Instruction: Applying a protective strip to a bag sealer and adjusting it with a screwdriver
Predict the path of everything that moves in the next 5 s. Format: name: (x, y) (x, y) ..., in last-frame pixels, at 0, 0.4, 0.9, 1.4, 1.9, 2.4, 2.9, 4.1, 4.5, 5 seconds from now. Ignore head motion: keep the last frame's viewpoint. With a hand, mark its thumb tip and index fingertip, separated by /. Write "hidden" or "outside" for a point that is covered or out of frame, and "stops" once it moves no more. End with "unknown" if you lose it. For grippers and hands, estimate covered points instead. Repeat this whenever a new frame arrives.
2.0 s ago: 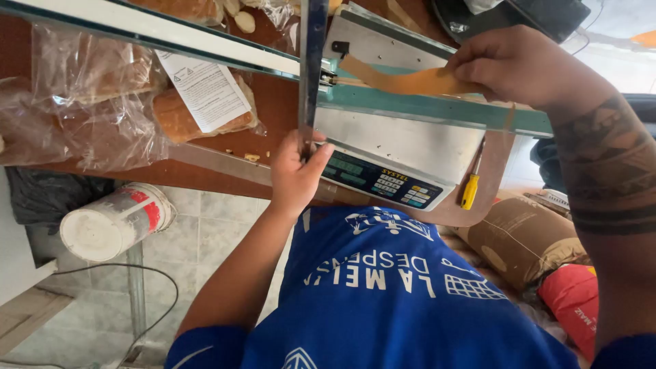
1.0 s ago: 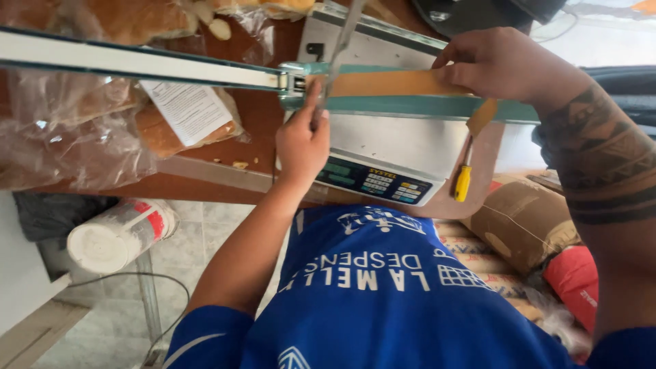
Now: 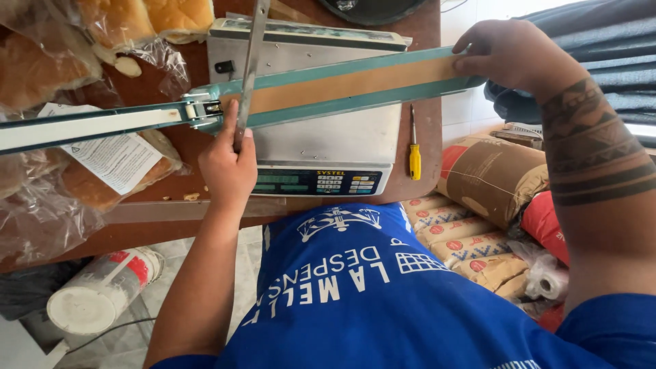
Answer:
long shiny metal strip: (252, 64) (254, 66) (258, 64) (261, 64) (262, 63) (262, 64) (263, 64) (380, 134) (373, 138) (359, 166)
left hand: (245, 132)/(233, 106) (244, 133)/(233, 107) (244, 132)/(231, 106) (242, 135)/(231, 108) (243, 134)/(231, 107) (240, 134)/(228, 108) (241, 130)/(229, 104) (316, 174)/(298, 130) (218, 169)/(224, 149) (228, 200)/(232, 185)
right hand: (461, 65)/(459, 55) (459, 65)/(464, 53) (473, 49)/(482, 38) (389, 116)/(396, 73) (398, 116)/(404, 78) (396, 116)/(404, 78) (395, 118)/(404, 77) (411, 126)/(411, 133) (449, 115)/(445, 127) (424, 150)/(423, 160)

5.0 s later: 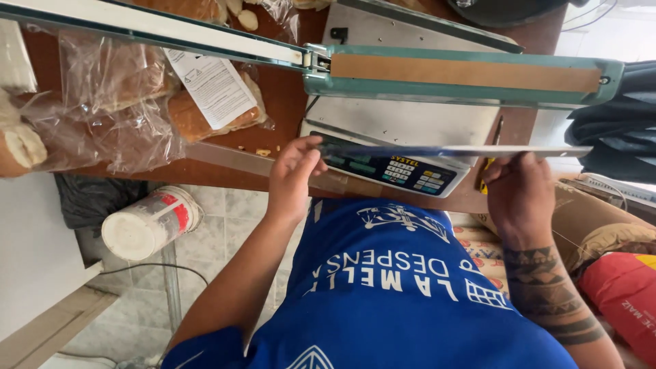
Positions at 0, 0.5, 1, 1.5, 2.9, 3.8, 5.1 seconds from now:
long shiny metal strip: (451, 151) (417, 175) (335, 164) (339, 174) (353, 167) (336, 150) (500, 129)
left hand: (315, 152)/(320, 140) (375, 196)/(379, 184) (310, 189)/(309, 180) (314, 193)/(313, 184) (326, 183)/(327, 174) (312, 175)/(313, 169) (514, 134)/(516, 123)
right hand: (521, 153)/(517, 163) (406, 188)/(410, 181) (391, 144)/(400, 131) (413, 159)/(416, 150) (481, 259)/(489, 253) (382, 140)/(387, 128) (537, 144)/(521, 137)

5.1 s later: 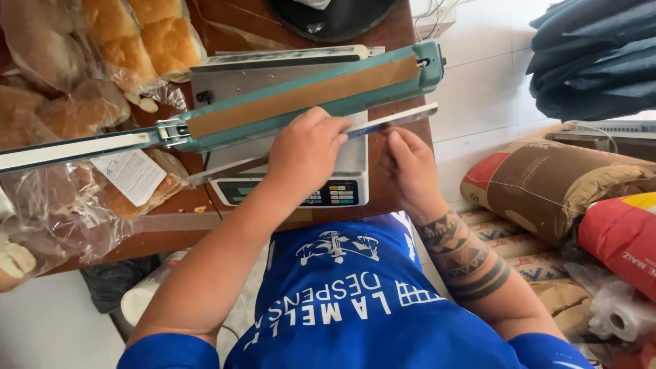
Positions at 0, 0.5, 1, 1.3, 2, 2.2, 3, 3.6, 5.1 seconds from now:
brown protective strip: (305, 97) (305, 97) (305, 97) (305, 97) (305, 97) (305, 97) (305, 97) (305, 97) (319, 97)
long shiny metal strip: (343, 134) (325, 125) (318, 113) (322, 113) (325, 109) (326, 109) (323, 107) (316, 104) (325, 109)
left hand: (345, 137)/(346, 126) (207, 85)/(213, 65) (210, 115)/(209, 87) (217, 117)/(219, 95) (221, 127)/(222, 100) (222, 127)/(221, 104) (218, 129)/(219, 98) (217, 131)/(218, 102) (291, 103)/(293, 81)
right hand: (390, 135)/(379, 131) (382, 106)/(394, 125) (370, 96)/(379, 119) (371, 94)/(380, 118) (371, 92)/(377, 114) (372, 91)/(377, 115) (372, 92)/(374, 114) (359, 89)/(357, 109) (365, 99)/(361, 117)

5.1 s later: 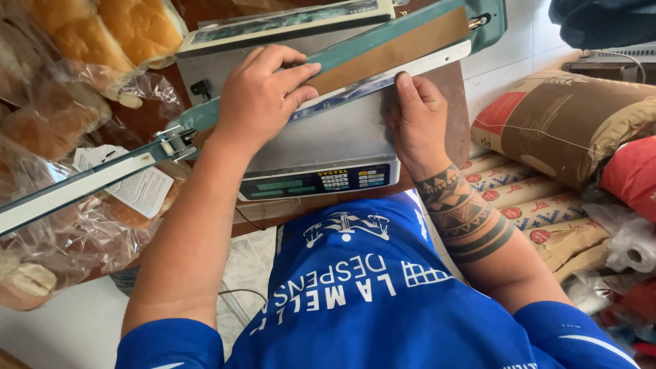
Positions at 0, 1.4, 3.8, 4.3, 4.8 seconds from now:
brown protective strip: (343, 75) (348, 88) (321, 138) stops
long shiny metal strip: (354, 91) (381, 132) hidden hidden (453, 197)
left hand: (314, 90)/(315, 64) (317, 128)/(309, 120) (268, 227)/(266, 221) (257, 216)/(254, 215) (259, 211)/(260, 212)
right hand: (403, 76)/(398, 96) (447, 94)/(448, 117) unknown

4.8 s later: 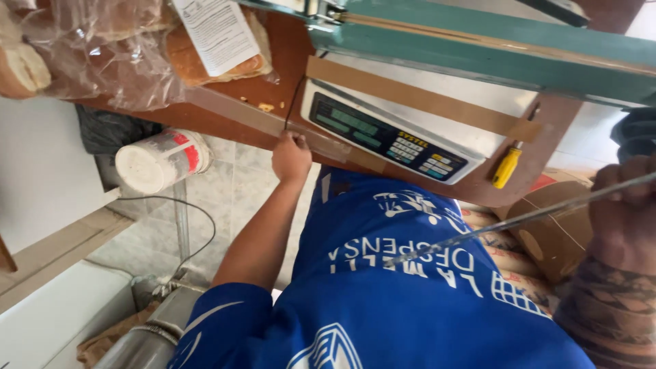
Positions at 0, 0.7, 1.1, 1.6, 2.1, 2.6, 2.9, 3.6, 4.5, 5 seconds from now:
long shiny metal strip: (523, 218) (601, 218) (539, 153) (505, 69) (543, 74) (546, 66) (503, 57) (531, 56) stops
teal bag sealer: (425, 41) (425, 41) (425, 41) (418, 28) (426, 32) (421, 34) (419, 35) (440, 32) stops
left hand: (301, 137)/(298, 139) (417, 119)/(417, 119) (402, 118)/(406, 107) (487, 69)/(512, 24) (543, 88)/(594, 29) (532, 71)/(584, 27) (522, 71)/(593, 39) (564, 55)/(615, 59) (558, 54)/(612, 57) (560, 54)/(609, 56)
right hand: outside outside (653, 143)/(627, 178) (588, 94)/(566, 115) (582, 87)/(557, 110) (569, 78)/(544, 93) (584, 93)/(571, 104) (571, 148)/(562, 132) (616, 114)/(611, 110) (626, 99)/(628, 97)

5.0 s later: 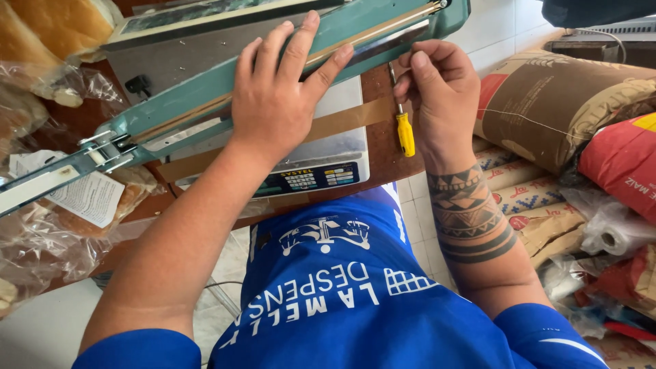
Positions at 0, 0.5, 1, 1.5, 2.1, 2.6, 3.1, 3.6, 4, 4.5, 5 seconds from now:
long shiny metal strip: (289, 87) (286, 87) (284, 88) (281, 89) (279, 89) (280, 88) (279, 88) (278, 90) (275, 90) (268, 94) (269, 96)
teal bag sealer: (220, 103) (218, 104) (216, 105) (213, 105) stops
left hand: (319, 63)/(354, 45) (318, 65)/(350, 44) (317, 68)/(349, 45) (314, 64)/(348, 45) (313, 64)/(348, 45) (315, 64)/(347, 43) (315, 62)/(347, 42) (312, 62)/(346, 43) stops
right hand: (416, 55)/(417, 51) (415, 52)/(419, 50) (414, 49)/(415, 47) (404, 44)/(406, 44) (402, 42)/(406, 46) (403, 40)/(407, 46) (403, 36)/(409, 47) (405, 40)/(408, 46) (406, 40)/(413, 47) (416, 33)/(419, 52) (422, 27)/(413, 54)

